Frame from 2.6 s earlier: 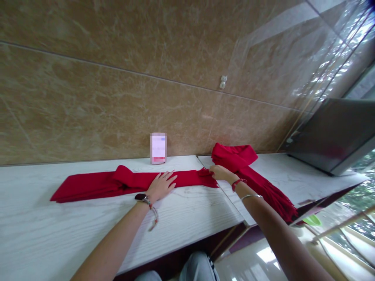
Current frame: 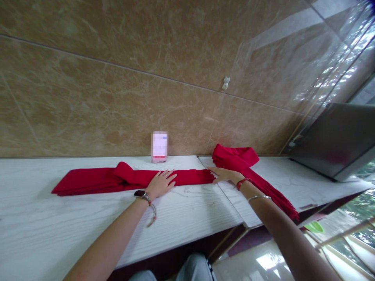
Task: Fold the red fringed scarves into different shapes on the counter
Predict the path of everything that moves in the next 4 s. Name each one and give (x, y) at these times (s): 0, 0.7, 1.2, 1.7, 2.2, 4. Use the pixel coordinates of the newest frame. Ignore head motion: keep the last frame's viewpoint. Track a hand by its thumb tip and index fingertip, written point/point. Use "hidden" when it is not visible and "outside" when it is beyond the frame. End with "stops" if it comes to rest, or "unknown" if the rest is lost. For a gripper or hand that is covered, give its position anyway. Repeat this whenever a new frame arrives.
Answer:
red fringed scarf: (141, 177) (141, 181) (144, 193) (140, 194) (139, 196) (87, 210)
left hand: (174, 183)/(178, 176) (96, 187)/(96, 174) (59, 215)/(58, 186) (59, 219)/(53, 182) (35, 219)/(38, 190) unknown
right hand: (213, 183)/(206, 169) (169, 186)/(166, 177) (175, 195)/(171, 184) (149, 207)/(144, 191) (149, 207)/(144, 191) (140, 210)/(129, 202)

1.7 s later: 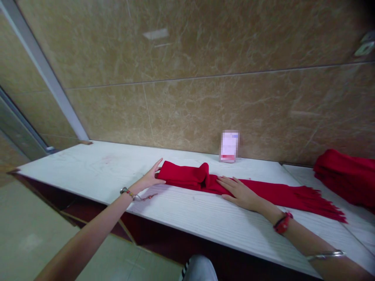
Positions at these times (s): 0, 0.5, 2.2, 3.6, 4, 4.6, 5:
red fringed scarf: (213, 183) (212, 184) (178, 181) (166, 182) (158, 178) stops
left hand: (167, 181)/(162, 159) (157, 177)/(156, 162) unknown
right hand: (221, 196)/(215, 181) (222, 197)/(215, 181) (213, 196)/(203, 186) (183, 194)/(174, 183) (161, 190)/(155, 183) stops

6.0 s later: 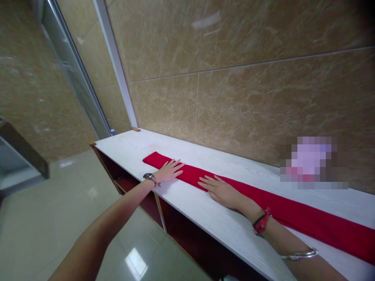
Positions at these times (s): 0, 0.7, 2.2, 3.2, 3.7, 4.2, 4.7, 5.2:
red fringed scarf: (196, 176) (196, 176) (254, 195) (258, 195) (240, 187) (241, 188) (232, 185) (240, 187)
left hand: (182, 173)/(185, 166) (180, 170)/(184, 164) (214, 191)/(242, 193) (250, 197)/(258, 191) (290, 211)/(294, 201) (291, 211)/(294, 201) unknown
right hand: (209, 193)/(198, 185) (202, 183)/(201, 173) (350, 243)/(307, 216) outside (362, 238)/(345, 217) unknown

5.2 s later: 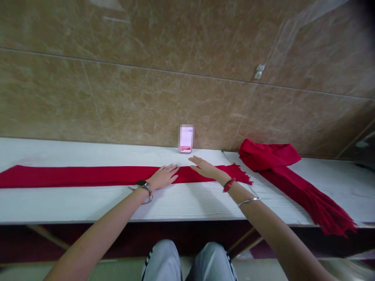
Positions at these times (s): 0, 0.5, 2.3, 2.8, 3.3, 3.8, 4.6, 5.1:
red fringed scarf: (146, 174) (141, 178) (118, 177) (107, 181) (138, 177) (140, 174) (135, 173) (131, 171)
left hand: (177, 176)/(180, 170) (128, 179)/(133, 171) unknown
right hand: (192, 167)/(189, 160) (175, 173)/(173, 166) (76, 193)/(76, 183) (121, 192)/(116, 185) (192, 188)/(188, 178) (219, 179)/(212, 172) (223, 171)/(216, 169) (218, 162)/(212, 162)

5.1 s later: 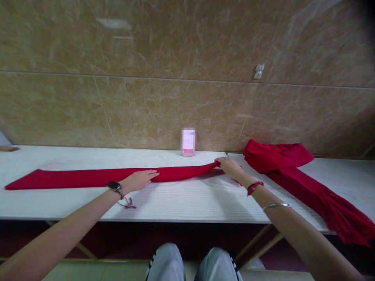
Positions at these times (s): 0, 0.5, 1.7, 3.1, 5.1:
red fringed scarf: (135, 173) (135, 177) (142, 170) (166, 177) (166, 176)
left hand: (149, 180)/(159, 175) (182, 148)/(172, 136) (100, 154)/(100, 150) (103, 167)/(82, 156) (75, 176)/(79, 177)
right hand: (220, 164)/(214, 163) (182, 137)/(178, 133) (158, 170)/(157, 165) (198, 176)/(198, 173) (233, 173)/(223, 167)

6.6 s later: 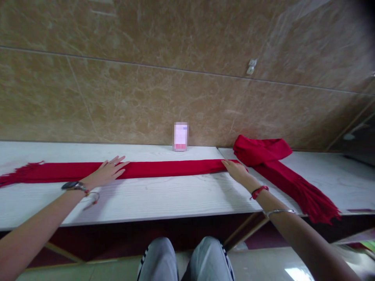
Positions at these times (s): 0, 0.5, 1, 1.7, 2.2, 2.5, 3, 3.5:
left hand: (125, 170)/(130, 163) (145, 172)/(149, 165) (181, 170)/(185, 169) (182, 175)/(191, 173) (184, 173)/(187, 171) (179, 170)/(186, 169) (178, 170)/(186, 169) (177, 172)/(181, 177)
right hand: (229, 169)/(220, 163) (242, 174)/(232, 168) (229, 171)/(218, 168) (233, 172)/(227, 172) (232, 174)/(227, 170) (232, 175)/(226, 170) (238, 172)/(229, 168) (237, 175)/(234, 175)

